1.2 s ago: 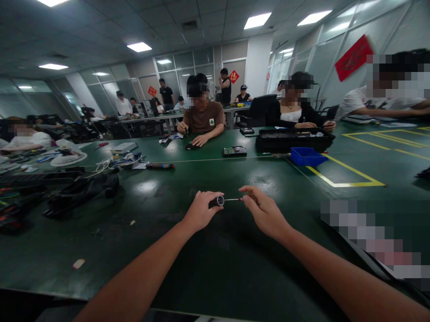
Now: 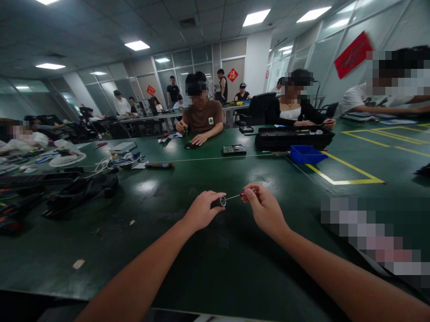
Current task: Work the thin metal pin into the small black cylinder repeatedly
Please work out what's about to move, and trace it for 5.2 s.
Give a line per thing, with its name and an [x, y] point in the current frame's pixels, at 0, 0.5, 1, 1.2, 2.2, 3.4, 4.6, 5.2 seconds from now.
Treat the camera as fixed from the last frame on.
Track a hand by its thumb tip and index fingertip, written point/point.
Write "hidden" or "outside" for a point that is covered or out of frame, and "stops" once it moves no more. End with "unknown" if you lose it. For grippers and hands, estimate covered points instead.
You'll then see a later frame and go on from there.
small black cylinder: [217, 202] [217, 202] [218, 204] [217, 202] [222, 204] hidden [34, 229] [57, 216]

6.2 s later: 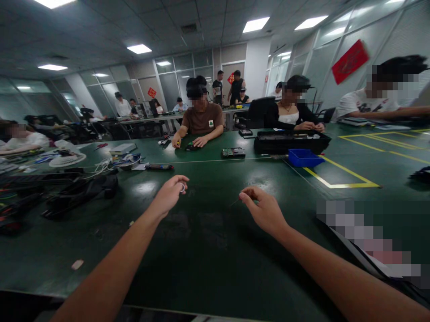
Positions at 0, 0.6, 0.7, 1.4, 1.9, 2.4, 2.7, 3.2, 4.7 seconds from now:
small black cylinder: [182, 187] [211, 200] [211, 198] [214, 202] [214, 202] [215, 202] [216, 204] [216, 202] [195, 198]
small round silver-rimmed cap: hidden [214, 199] [213, 198] [218, 201] [220, 201] [219, 201] [220, 203] [227, 207] hidden
left hand: [183, 187]/[188, 181] [214, 205]/[217, 196] [215, 204]/[218, 195] [220, 207]/[223, 195] [221, 208]/[224, 195] [220, 207]/[223, 194] [220, 209]/[225, 196] [220, 207]/[224, 195] [202, 191]/[207, 187]
right hand: [241, 194]/[240, 196] [243, 196]/[239, 192] [242, 196]/[238, 192] [241, 197]/[237, 196] [242, 195]/[239, 192] [249, 186]/[245, 192] [245, 189]/[242, 193] [244, 191]/[242, 194] [251, 187]/[248, 188]

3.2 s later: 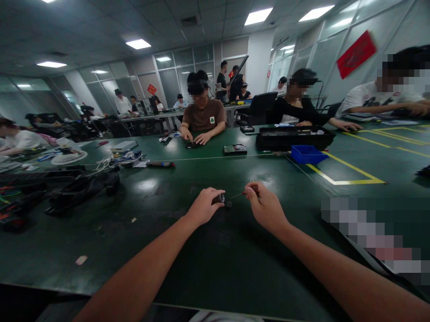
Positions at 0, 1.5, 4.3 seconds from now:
small black cylinder: [218, 199] [197, 195] hidden
left hand: [223, 204]/[226, 192] [204, 188]/[209, 184] unknown
right hand: [247, 188]/[244, 190] [254, 183]/[251, 184] [252, 184]/[248, 186]

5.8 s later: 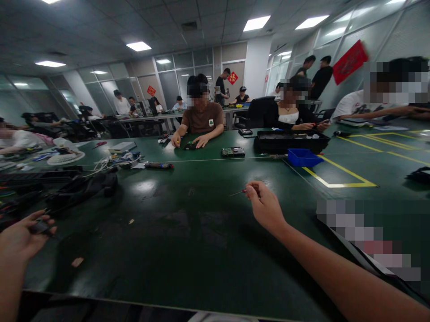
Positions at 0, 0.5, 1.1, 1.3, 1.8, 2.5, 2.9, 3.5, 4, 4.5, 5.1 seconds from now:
small black cylinder: hidden hidden [199, 193] [217, 197] stops
thin metal pin with red handle: [241, 192] [240, 193] [237, 198] [240, 201] [236, 195] [235, 195] [236, 196] [236, 197] [239, 193] stops
small round silver-rimmed cap: hidden hidden [201, 193] [218, 197] stops
right hand: [248, 187]/[245, 189] [247, 187]/[245, 189] [241, 192]/[240, 195] [243, 192]/[242, 197] [244, 192]/[240, 191] [245, 192]/[241, 191] [242, 192]/[243, 197] [243, 193]/[239, 194] [250, 184]/[247, 188] [248, 186]/[245, 189] [245, 186]/[243, 190]

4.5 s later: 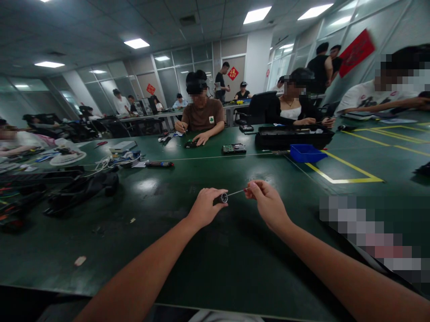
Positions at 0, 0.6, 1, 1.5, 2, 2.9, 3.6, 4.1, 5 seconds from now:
small black cylinder: [219, 199] [218, 197] [217, 199] [217, 195] [217, 197] [219, 195] [219, 199] [220, 198] [213, 190]
left hand: [226, 204]/[228, 192] [226, 202]/[226, 190] [225, 204]/[227, 192] [222, 200]/[225, 189] [224, 203]/[226, 191] [223, 200]/[227, 189] [224, 205]/[228, 193] [223, 203]/[227, 192] [221, 193]/[222, 194]

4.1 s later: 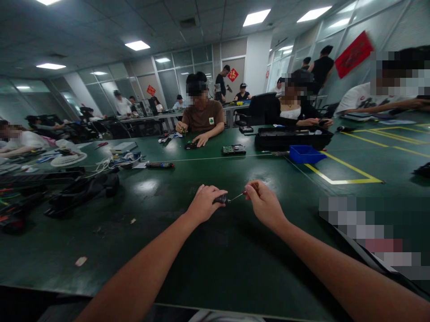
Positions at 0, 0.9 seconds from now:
small black cylinder: [220, 199] [212, 191]
left hand: [223, 204]/[227, 193] [221, 194]/[222, 195]
right hand: [247, 185]/[245, 190] [254, 181]/[250, 184]

